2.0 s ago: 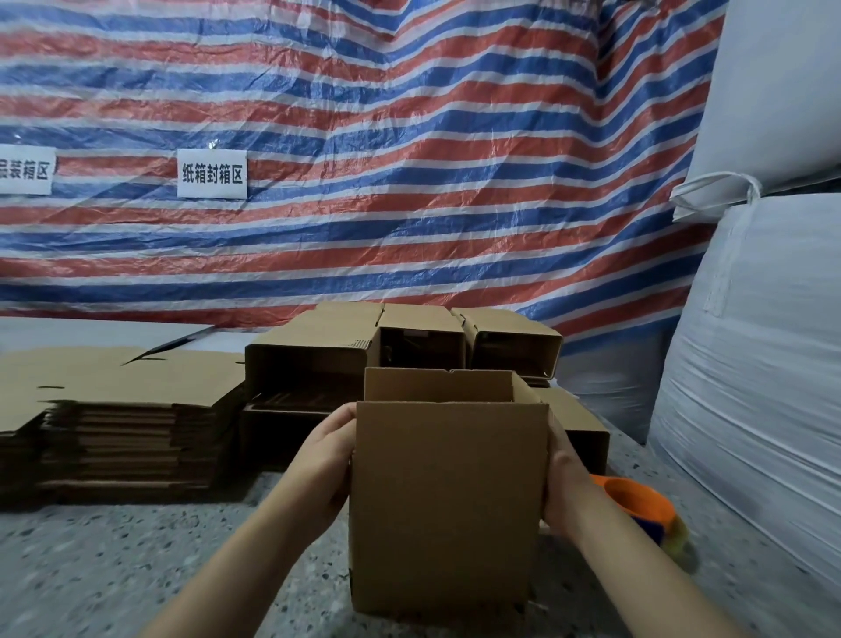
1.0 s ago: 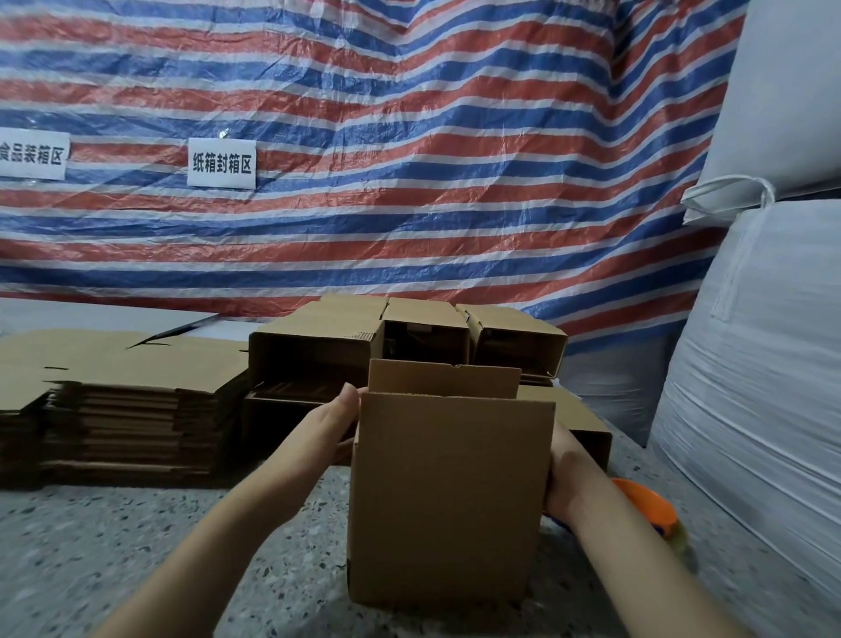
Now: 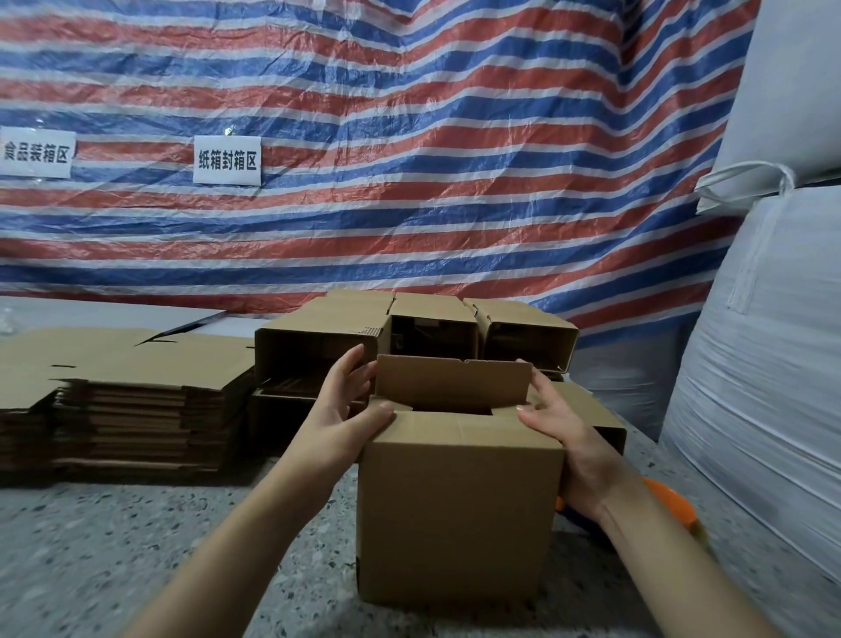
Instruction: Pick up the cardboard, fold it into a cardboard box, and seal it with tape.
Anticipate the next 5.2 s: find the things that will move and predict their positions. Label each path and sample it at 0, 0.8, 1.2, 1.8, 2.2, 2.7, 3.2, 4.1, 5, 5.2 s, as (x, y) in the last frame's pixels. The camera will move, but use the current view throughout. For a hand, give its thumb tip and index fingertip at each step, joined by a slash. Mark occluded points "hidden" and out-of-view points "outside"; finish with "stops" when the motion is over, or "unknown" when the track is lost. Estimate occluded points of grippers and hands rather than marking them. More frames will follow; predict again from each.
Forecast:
brown cardboard box: (457, 493) (461, 511) (462, 512) (461, 509) (462, 504) (462, 485) stops
orange and blue tape dispenser: (664, 510) (664, 510) (664, 510) (602, 498) (594, 350) (520, 346) (514, 352) (500, 357) (493, 364) (492, 365)
left hand: (394, 400)/(364, 340) (492, 438)/(489, 390) (496, 461)/(496, 398) (501, 449)/(493, 403) (480, 411)/(491, 404) (457, 390)/(472, 386) (422, 324)/(437, 353) (335, 375)/(343, 396) (374, 418)/(358, 443) (389, 417)/(383, 457)
right hand: (512, 408)/(511, 361) (522, 405)/(507, 415) (545, 380)/(524, 392) (580, 505)/(608, 501) (570, 309)/(583, 349) (500, 294)/(500, 333) (490, 303)/(490, 336) (462, 310)/(477, 341) (464, 312)/(482, 350) (462, 315)/(481, 350)

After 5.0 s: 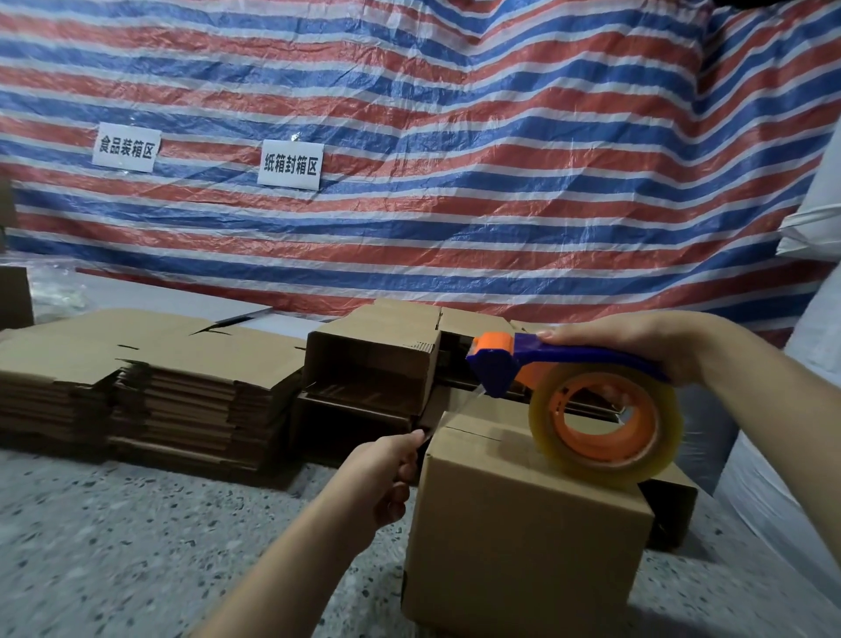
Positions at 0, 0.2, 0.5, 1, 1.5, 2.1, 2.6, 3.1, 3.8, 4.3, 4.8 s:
brown cardboard box: (526, 529) (526, 529) (526, 529) (526, 529) (532, 530) (531, 526) (532, 531) (547, 544) (522, 531) (521, 541) (523, 540)
orange and blue tape dispenser: (589, 405) (588, 407) (588, 406) (591, 401) (589, 402) (626, 409) (739, 477) (786, 475) outside (813, 586) (695, 575)
left hand: (423, 440)/(407, 466) (440, 441)/(433, 485) (436, 439)/(420, 482) (432, 433)/(429, 472) (471, 436)/(441, 404) (493, 457)/(475, 403) (527, 465)/(479, 432) (587, 512)/(539, 440) (656, 537)/(627, 448) (656, 533)/(645, 454) (659, 533)/(640, 462)
right hand: (543, 339)/(549, 382) (541, 342)/(548, 381) (541, 341)/(547, 379) (527, 336)/(545, 366) (529, 335)/(544, 362) (537, 353)/(560, 376) (634, 410)/(666, 454) (653, 407)/(683, 450) (724, 453)/(744, 498) (701, 567)/(752, 552) (648, 546)/(689, 574)

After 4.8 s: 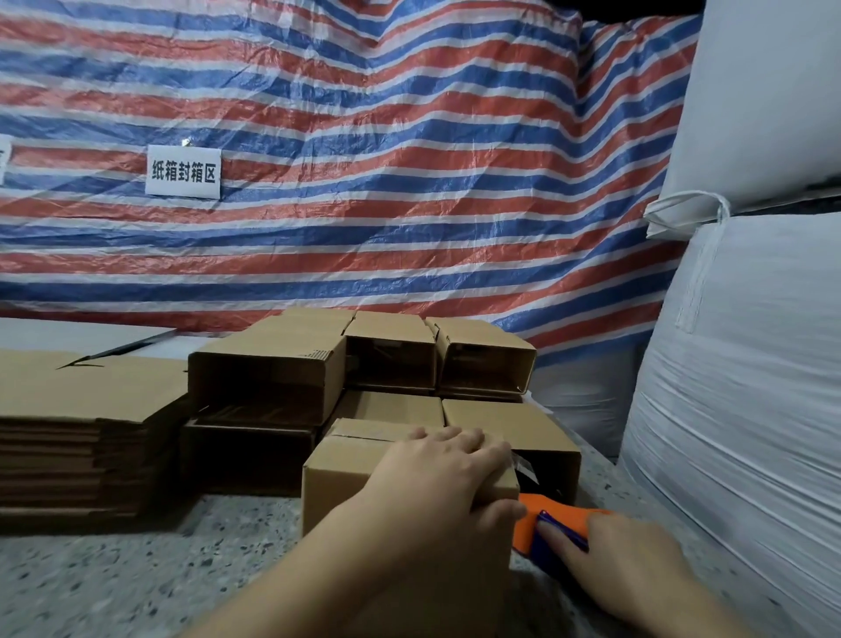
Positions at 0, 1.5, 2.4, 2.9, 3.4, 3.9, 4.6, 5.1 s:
brown cardboard box: (410, 533) (405, 538) (409, 511) (380, 548) (401, 443) (402, 342) (381, 368) (381, 368)
orange and blue tape dispenser: (559, 533) (545, 517) stops
left hand: (521, 502)/(512, 440) (531, 494)/(501, 433) (325, 408)/(349, 407) (301, 468)/(299, 502) (334, 384)/(323, 369) (369, 289)/(358, 309) (319, 299)/(311, 302) (172, 404)/(149, 380)
right hand: (533, 513)/(571, 531) (536, 446)/(524, 417) (500, 422)/(471, 461) (464, 462)/(480, 494) (476, 413)/(457, 415) (451, 328)/(449, 339) (467, 337)/(458, 349) (440, 321)/(435, 345)

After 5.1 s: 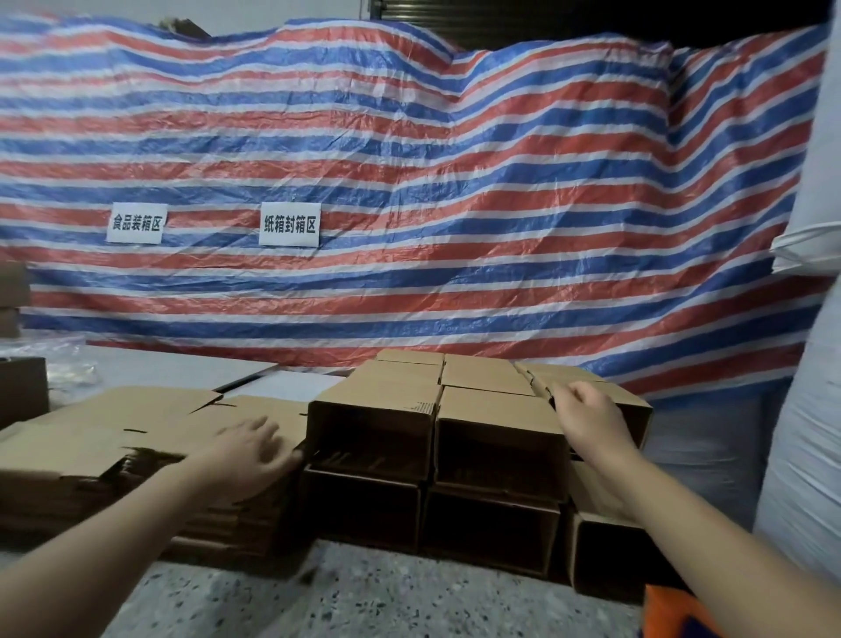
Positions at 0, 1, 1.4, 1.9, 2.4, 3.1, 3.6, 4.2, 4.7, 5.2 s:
brown cardboard box marked (KK): (223, 431) (288, 307) (459, 287) (528, 451) (508, 605) (525, 600) (530, 606) (534, 602) (532, 610) (530, 610)
left hand: (297, 450)/(276, 423) (297, 312)/(300, 295) (406, 222)/(413, 250) (411, 302)/(414, 329) (434, 475)/(415, 471) (445, 450)/(406, 458) (432, 460)/(459, 476) (446, 458)/(487, 497) (462, 522)/(471, 504) (414, 474)/(481, 502)
right hand: (554, 380)/(549, 406) (515, 337)/(505, 368) (621, 199)/(577, 209) (649, 320)/(609, 346) (619, 490)/(582, 514) (668, 464)/(601, 491) (651, 482)/(589, 496) (659, 506)/(596, 528) (656, 505)/(591, 521) (618, 521)/(605, 564)

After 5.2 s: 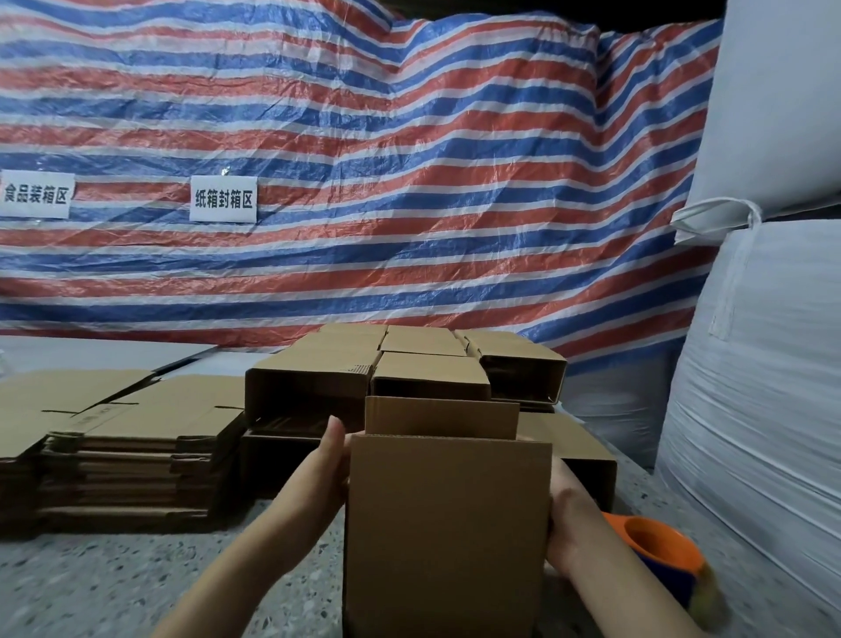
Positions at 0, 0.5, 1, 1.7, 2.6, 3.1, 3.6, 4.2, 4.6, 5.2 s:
orange and blue tape dispenser: (660, 559) (660, 559) (660, 559) (660, 559) (660, 559) (600, 544) (541, 372) (447, 385) (444, 380) (453, 376)
brown cardboard box marked (KK): (447, 524) (444, 533) (446, 534) (446, 541) (447, 549) (445, 548) (447, 541) (445, 525) stops
left hand: (340, 417)/(402, 438) (383, 430)/(400, 442) (386, 448)/(366, 388) (384, 438)/(396, 444) (497, 490)/(488, 433) (500, 489)/(489, 434) (472, 464)/(471, 422) (380, 344)/(420, 383) (402, 343)/(423, 372) (404, 335)/(414, 360)
right hand: (521, 447)/(506, 478) (525, 438)/(487, 465) (506, 452)/(494, 426) (503, 450)/(493, 461) (559, 467)/(585, 485) (578, 553)/(600, 535) (549, 307)/(532, 361) (489, 332)/(486, 372) (474, 333)/(471, 367) (472, 329)/(471, 369)

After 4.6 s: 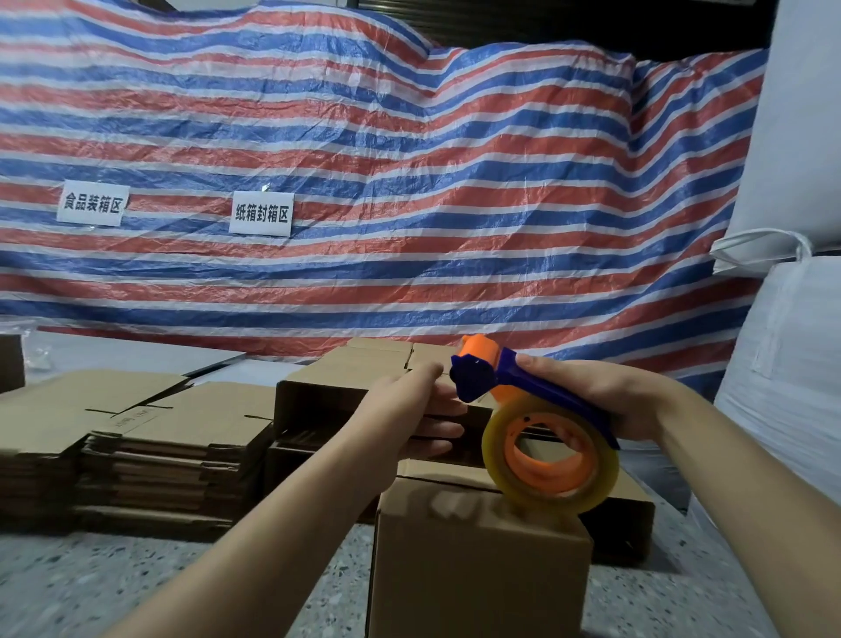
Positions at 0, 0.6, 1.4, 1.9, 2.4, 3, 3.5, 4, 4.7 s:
orange and blue tape dispenser: (541, 428) (553, 424) (543, 438) (530, 456) (500, 456) (515, 461) (513, 465) (503, 472) (500, 473)
left hand: (438, 365)/(458, 397) (441, 357)/(450, 383) (393, 409)/(413, 425) (368, 423)/(369, 456) (362, 458)/(364, 489) (384, 472)/(372, 523) (366, 483)/(369, 529) (385, 478)/(387, 474) (460, 510)/(426, 451)
right hand: (516, 360)/(507, 394) (513, 356)/(507, 396) (514, 373)/(527, 411) (492, 391)/(525, 414) (474, 398)/(509, 416) (470, 402)/(503, 417) (469, 405)/(499, 418) (470, 402)/(499, 415) (474, 409)/(512, 426)

